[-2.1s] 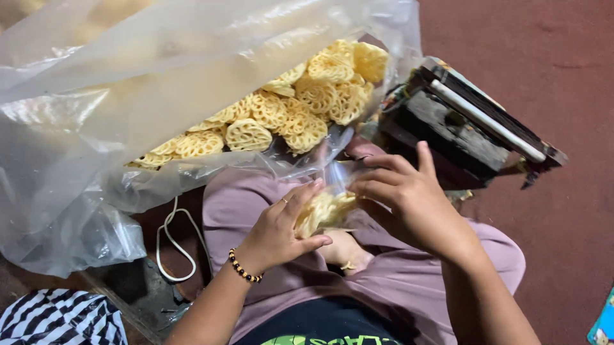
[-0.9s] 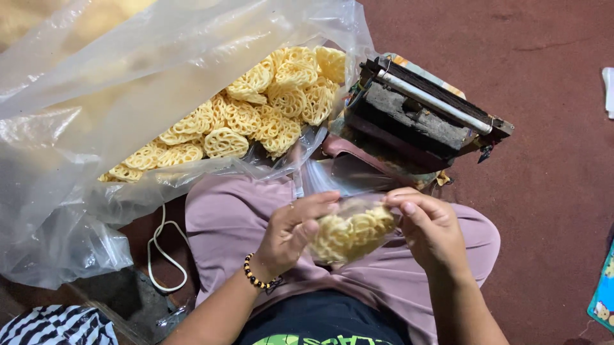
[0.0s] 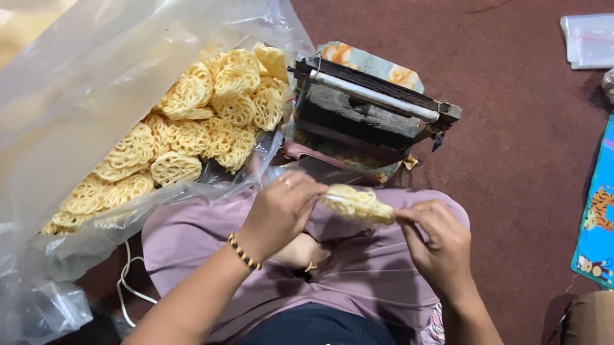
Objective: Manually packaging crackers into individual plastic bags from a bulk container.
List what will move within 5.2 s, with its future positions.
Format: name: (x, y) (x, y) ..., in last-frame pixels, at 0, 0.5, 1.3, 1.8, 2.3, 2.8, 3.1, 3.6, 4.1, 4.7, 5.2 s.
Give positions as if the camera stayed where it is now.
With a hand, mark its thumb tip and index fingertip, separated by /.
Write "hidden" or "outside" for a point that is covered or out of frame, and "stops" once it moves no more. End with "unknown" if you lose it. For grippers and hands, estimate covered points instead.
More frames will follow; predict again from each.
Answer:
small clear bag of crackers: (357, 204) (362, 148) (364, 162) (375, 253) (315, 254) hidden hidden hidden hidden hidden hidden
small clear plastic bag: hidden hidden hidden hidden hidden hidden (309, 187) (312, 192) (276, 211) (212, 268) (190, 267)
stack of round yellow crackers: hidden hidden hidden hidden hidden hidden hidden hidden hidden (230, 155) (236, 142)
left hand: (317, 192)/(325, 190) (336, 99)/(338, 100) (343, 134)/(345, 137) (316, 228)/(322, 225) (297, 249)/(291, 227) (297, 201)/(299, 184) (312, 196)/(316, 191) (300, 195)/(308, 180) (254, 242)/(259, 238) (196, 262)/(194, 261) (169, 254)/(173, 247)
right hand: (399, 219)/(398, 213) (415, 124)/(413, 126) (409, 153)/(424, 132) (468, 251)/(444, 243) (326, 287)/(340, 246) (425, 210)/(441, 174) (457, 267)/(466, 254) (438, 284)/(444, 283) (310, 205)/(307, 200) (212, 147)/(233, 136) (245, 150)/(251, 134)

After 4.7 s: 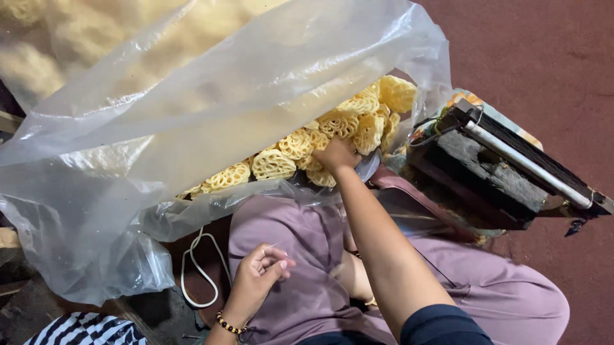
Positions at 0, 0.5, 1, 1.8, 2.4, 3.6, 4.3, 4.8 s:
small clear plastic bag: (299, 273) (299, 271) (414, 286) (419, 271) (433, 299) (398, 307) (430, 339) outside
stack of round yellow crackers: (324, 165) (349, 158) (464, 294) (452, 309) (441, 300) (408, 304) (435, 332) (423, 341)
left hand: (285, 262)/(284, 260) (282, 251)/(290, 246) (422, 282)/(438, 259) (390, 258)/(422, 241) (421, 300)/(453, 277) (392, 315)/(389, 236) outside/(415, 300) outside/(409, 296)
right hand: (312, 152)/(331, 147) (356, 168)/(364, 154) (494, 338)/(531, 313) outside/(472, 327) outside/(439, 310) (432, 310)/(424, 267) (484, 306)/(471, 276) (456, 321)/(458, 307)

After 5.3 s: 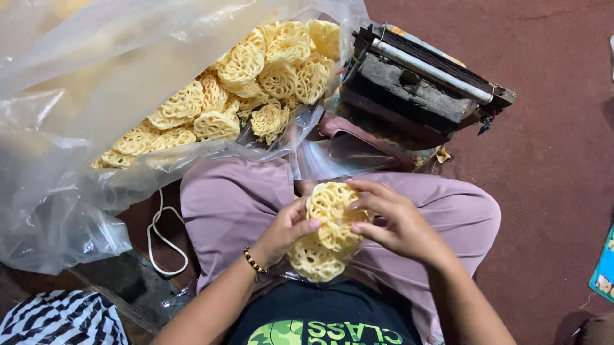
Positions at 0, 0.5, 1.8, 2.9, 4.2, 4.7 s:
small clear plastic bag: (324, 238) (326, 266) (396, 171) (402, 124) (479, 146) hidden
stack of round yellow crackers: (328, 230) (326, 266) (393, 173) (401, 126) (479, 149) hidden
left hand: (323, 224)/(327, 200) (329, 252)/(339, 220) (366, 139)/(381, 130) (389, 70)/(389, 74) (329, 187)/(330, 164) (338, 174)/(342, 173)
right hand: (351, 229)/(350, 212) (353, 254)/(359, 254) (442, 184)/(445, 177) (460, 104)/(457, 110) (487, 193)/(501, 182) (392, 184)/(397, 163)

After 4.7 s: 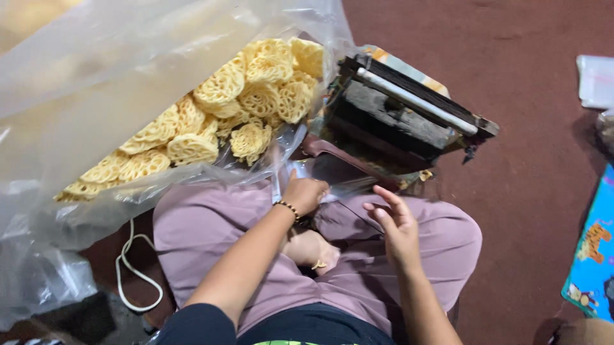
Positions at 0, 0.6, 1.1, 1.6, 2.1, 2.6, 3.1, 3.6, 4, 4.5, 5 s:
small clear plastic bag: (321, 184) (313, 201) (351, 202) (326, 203) (302, 219) (296, 237) (212, 218) (214, 225) (222, 210) (225, 210) (234, 193)
stack of round yellow crackers: hidden hidden hidden hidden hidden hidden hidden (274, 79) (241, 124) (240, 128) (258, 111)
left hand: (323, 193)/(327, 192) (309, 226)/(314, 203) (334, 209)/(345, 194) (313, 208)/(322, 189) (293, 212)/(296, 201) (277, 208)/(288, 202) (195, 205)/(187, 175) (167, 217)/(167, 210) (176, 195)/(190, 197) (177, 199)/(192, 194) (202, 191)/(209, 177)
right hand: (379, 211)/(383, 189) (324, 208)/(325, 210) (366, 190)/(363, 189) (330, 214)/(330, 204) (313, 219)/(313, 217) (327, 210)/(323, 214) (333, 227)/(332, 215) (276, 84)/(273, 70) (244, 117)/(245, 111) (238, 120)/(239, 110) (281, 126)/(273, 107)

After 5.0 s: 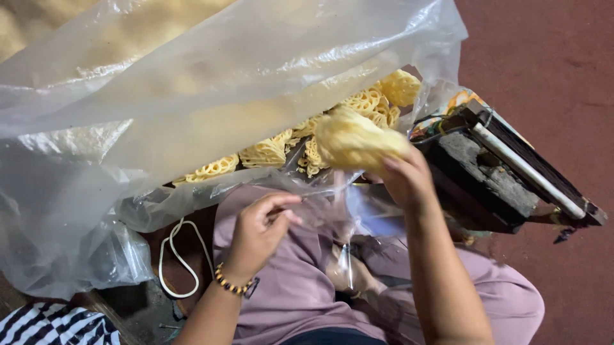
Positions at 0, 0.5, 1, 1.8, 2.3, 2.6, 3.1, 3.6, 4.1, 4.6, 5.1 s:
small clear plastic bag: (324, 225) (377, 279) (389, 293) (377, 271) (397, 301) (401, 329) (424, 332) (439, 322) (463, 314) (454, 298) (481, 219)
stack of round yellow crackers: (357, 142) (398, 306) (404, 313) (386, 249) (404, 295) (401, 331) (421, 340) (433, 330) (453, 314) (451, 294) (475, 223)
left hand: (292, 215)/(302, 203) (366, 272)/(397, 249) (396, 303)/(427, 284) (376, 278)/(381, 226) (387, 304)/(383, 280) (401, 327)/(402, 302) (423, 315)/(427, 297) (448, 309)/(463, 295) (452, 292)/(457, 290) (426, 260)/(443, 260) (482, 172)/(480, 171)
right hand: (378, 162)/(374, 141) (429, 338)/(391, 305) (417, 341)/(408, 312) (403, 265)/(415, 245) (451, 280)/(444, 260) (434, 313)/(424, 299) (490, 331)/(481, 319) (482, 313)/(480, 296) (508, 323)/(504, 321) (503, 312)/(507, 314) (549, 219)/(547, 217)

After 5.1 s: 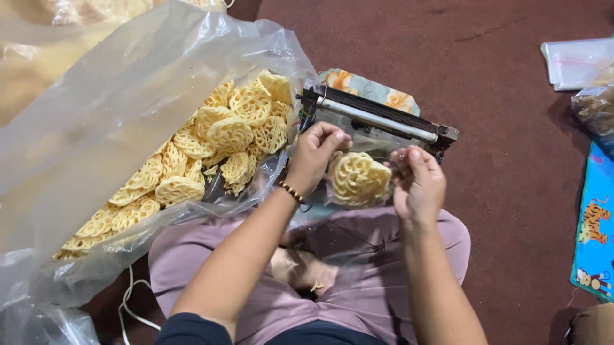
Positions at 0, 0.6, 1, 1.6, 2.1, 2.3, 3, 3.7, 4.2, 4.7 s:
small clear plastic bag: (363, 174) (362, 169) (361, 171) (341, 268) (325, 288) (356, 271) hidden hidden hidden hidden
stack of round yellow crackers: (360, 179) (359, 174) (359, 178) (330, 272) (326, 292) (356, 271) hidden hidden hidden hidden
small clear plastic bag: (343, 264) (343, 264) (343, 264) hidden hidden hidden (343, 271) (316, 209) (250, 273) (248, 282)
left hand: (342, 135)/(343, 135) (340, 122)/(340, 126) (338, 130)/(340, 130) (296, 235)/(305, 235) (317, 268)/(315, 258) (292, 267)/(317, 225) (334, 276)/(343, 261) (253, 251)/(255, 238) (188, 262)/(191, 252) (184, 253)/(181, 251)
right hand: (413, 152)/(413, 151) (409, 144)/(409, 147) (414, 151)/(412, 150) (411, 237)/(398, 238) (334, 305)/(345, 264) (387, 264)/(372, 236) (363, 280)/(364, 284) (350, 199)/(348, 205) (234, 146)/(233, 127) (237, 152)/(233, 135)

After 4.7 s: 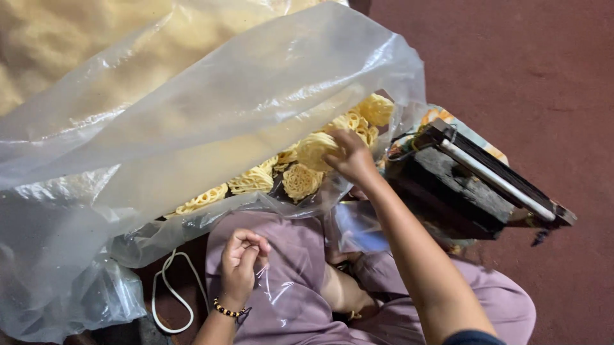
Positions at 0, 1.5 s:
small clear plastic bag: (280, 283) (404, 335)
stack of round yellow crackers: (319, 150) (408, 319)
left hand: (258, 245)/(257, 243) (388, 321)/(409, 294)
right hand: (326, 159)/(327, 140) (425, 337)/(431, 310)

